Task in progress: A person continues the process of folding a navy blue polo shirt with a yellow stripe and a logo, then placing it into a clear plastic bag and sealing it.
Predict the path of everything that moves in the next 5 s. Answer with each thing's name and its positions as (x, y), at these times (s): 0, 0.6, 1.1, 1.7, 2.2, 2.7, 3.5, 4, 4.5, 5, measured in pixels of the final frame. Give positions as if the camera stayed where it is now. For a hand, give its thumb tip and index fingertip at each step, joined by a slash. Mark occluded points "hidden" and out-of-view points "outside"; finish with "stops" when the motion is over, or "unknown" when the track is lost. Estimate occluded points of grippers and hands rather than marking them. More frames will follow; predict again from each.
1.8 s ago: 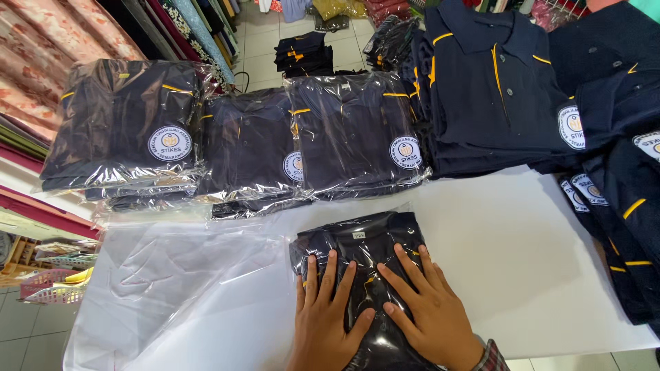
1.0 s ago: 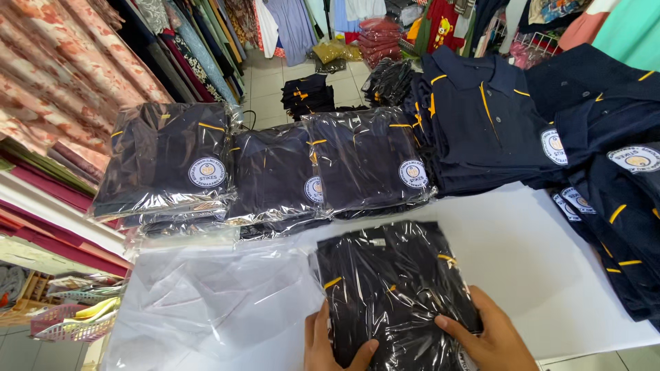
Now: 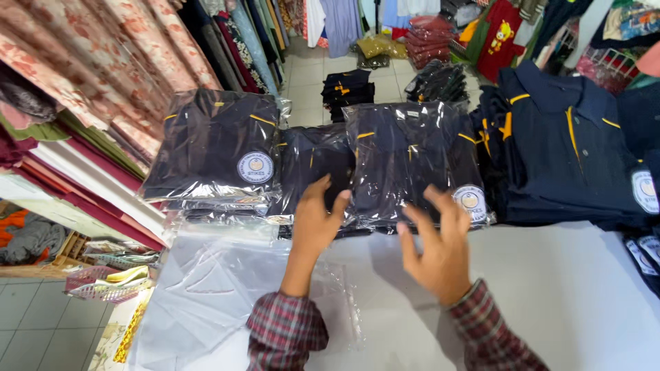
stack of bagged navy polo shirts: (312, 165) (314, 176) (316, 177) (311, 186) (312, 190) (312, 192) (315, 205) (316, 231) (319, 241) (321, 277)
left hand: (350, 197)/(331, 182) (293, 203)/(252, 221) (295, 209)/(277, 218) (291, 220)/(283, 218) (289, 226)/(280, 225) (280, 208)/(281, 217) (280, 216)/(283, 229) (282, 231)/(288, 243) (278, 239)/(287, 247) (280, 284)/(282, 278)
right hand: (403, 230)/(405, 212) (353, 221)/(358, 231) (357, 229)/(363, 242) (374, 233)/(374, 249) (373, 230)/(373, 241) (373, 228)/(380, 247) (371, 228)/(376, 249) (371, 250)/(376, 259) (377, 240)/(356, 257) (378, 290)/(365, 293)

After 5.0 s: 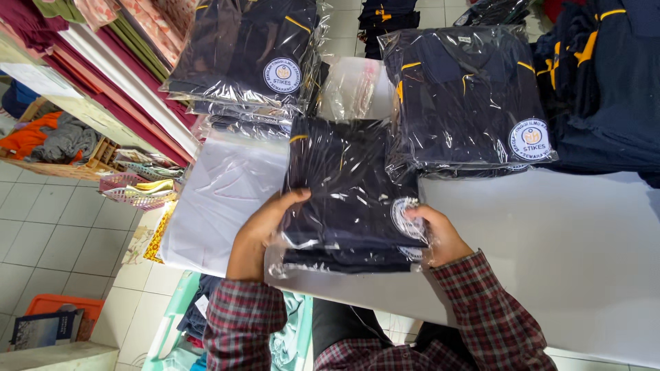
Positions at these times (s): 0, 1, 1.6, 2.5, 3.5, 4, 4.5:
stack of bagged navy polo shirts: (351, 194) (272, 86) (243, 27) (249, 21) (241, 9) (236, 22) (236, 22)
stack of bagged navy polo shirts: (469, 113) (469, 113) (469, 113) (469, 113) (469, 113) (461, 114) (455, 119)
left hand: (311, 193)/(311, 192) (189, 121)/(170, 121) (177, 27)/(180, 35) outside outside (415, 96)/(411, 119) (437, 95)/(439, 115)
right hand: (407, 213)/(391, 216) (339, 147)/(327, 107) (269, 14)/(268, 39) (234, 6)/outside (303, 4)/outside (547, 160)/(514, 185) (520, 165)/(508, 177)

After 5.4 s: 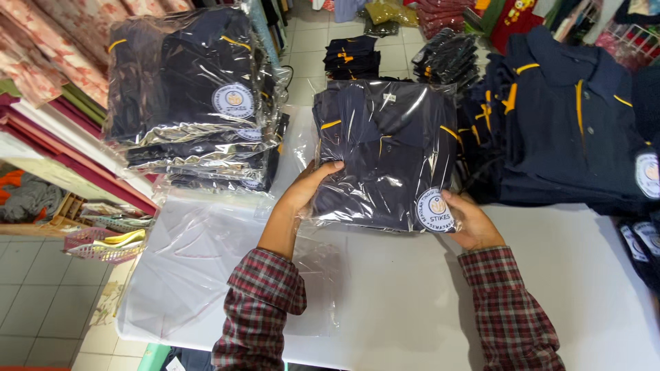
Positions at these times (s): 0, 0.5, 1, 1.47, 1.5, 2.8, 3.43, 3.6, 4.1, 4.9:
bagged navy polo shirt: (387, 157) (332, 144) (328, 140) stops
stack of bagged navy polo shirts: (387, 167) (335, 155) (327, 151) stops
clear plastic bag: (304, 278) (304, 278) (304, 278) (304, 278) (304, 278) (311, 245) (414, 208) (410, 207) (407, 220) (414, 220)
left hand: (359, 161)/(343, 161) (294, 151)/(289, 166) (331, 155)/(311, 136) (329, 147)/(321, 122) (328, 147)/(321, 122) (319, 338)/(313, 327) (413, 253)/(414, 254) (411, 249)/(411, 248) (432, 269)/(433, 264) (407, 251)/(414, 247)
right hand: (443, 193)/(430, 194) (382, 170)/(371, 175) (348, 141)/(354, 104) (338, 146)/(335, 122) (337, 146)/(335, 122) (359, 257)/(356, 262) (435, 266)/(439, 245) (438, 266)/(441, 250) (426, 263)/(436, 264) (429, 267)/(442, 264)

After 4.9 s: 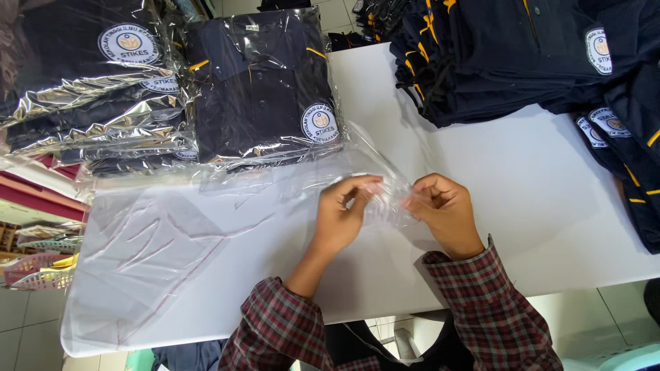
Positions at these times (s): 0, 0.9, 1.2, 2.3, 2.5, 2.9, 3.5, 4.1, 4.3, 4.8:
clear plastic bag: (379, 170) (377, 189) (383, 176) (389, 201) (391, 198) (386, 191) (383, 191) (391, 185) (387, 185) (386, 175)
left hand: (372, 191)/(378, 185) (339, 185)/(338, 179) (371, 204)/(366, 180) (357, 183)/(343, 184) (375, 199)/(348, 175) (335, 188)/(339, 189) (329, 186)/(331, 210) (343, 188)/(348, 188) (350, 187)/(348, 179) (421, 251)/(417, 250)
right hand: (399, 204)/(412, 198) (423, 195)/(438, 209) (406, 201)/(429, 195) (433, 193)/(445, 220) (426, 196)/(452, 219) (443, 195)/(452, 196) (423, 197)/(437, 213) (436, 209)/(440, 181) (426, 210)/(431, 181) (425, 200)/(443, 169)

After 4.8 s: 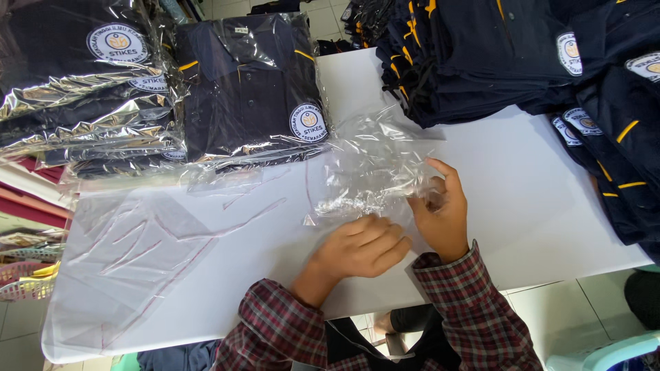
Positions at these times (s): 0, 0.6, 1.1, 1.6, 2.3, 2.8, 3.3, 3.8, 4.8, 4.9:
clear plastic bag: (373, 170) (368, 167) (370, 165) (357, 195) (362, 188) (356, 197) (393, 160) (427, 144) stops
folded navy polo shirt: (641, 98) (641, 98) (641, 98) (641, 98) (641, 98) (641, 98) (641, 98) (641, 98) outside outside
left hand: (407, 243)/(403, 242) (342, 185)/(333, 149) (339, 183)/(316, 142) (401, 197)/(374, 157) (417, 186)/(336, 113) (341, 160)/(325, 115) (399, 234)/(415, 193) (485, 326)/(490, 303) outside outside
right hand: (411, 194)/(428, 164) (414, 198)/(436, 166) (429, 205)/(431, 200) (383, 261)/(379, 261) (418, 269)/(409, 252) (387, 285)/(386, 280) (448, 230)/(460, 216) (524, 257)/(560, 212) outside outside

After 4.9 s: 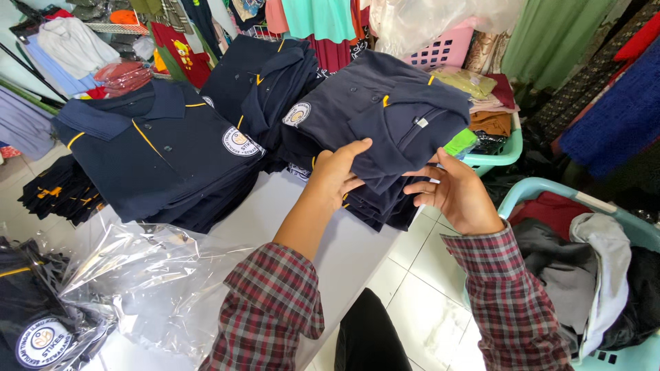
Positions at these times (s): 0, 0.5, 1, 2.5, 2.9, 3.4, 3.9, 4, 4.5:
folded navy polo shirt: (376, 109) (377, 111) (378, 148) outside outside outside outside outside outside
left hand: (373, 144)/(353, 156) (353, 122)/(347, 129) (351, 163)/(333, 147) outside outside outside outside outside outside
right hand: (441, 152)/(424, 168) (478, 119)/(426, 136) (476, 116)/(418, 130) outside/(241, 351) outside/(233, 352) (293, 357)/outside outside outside outside

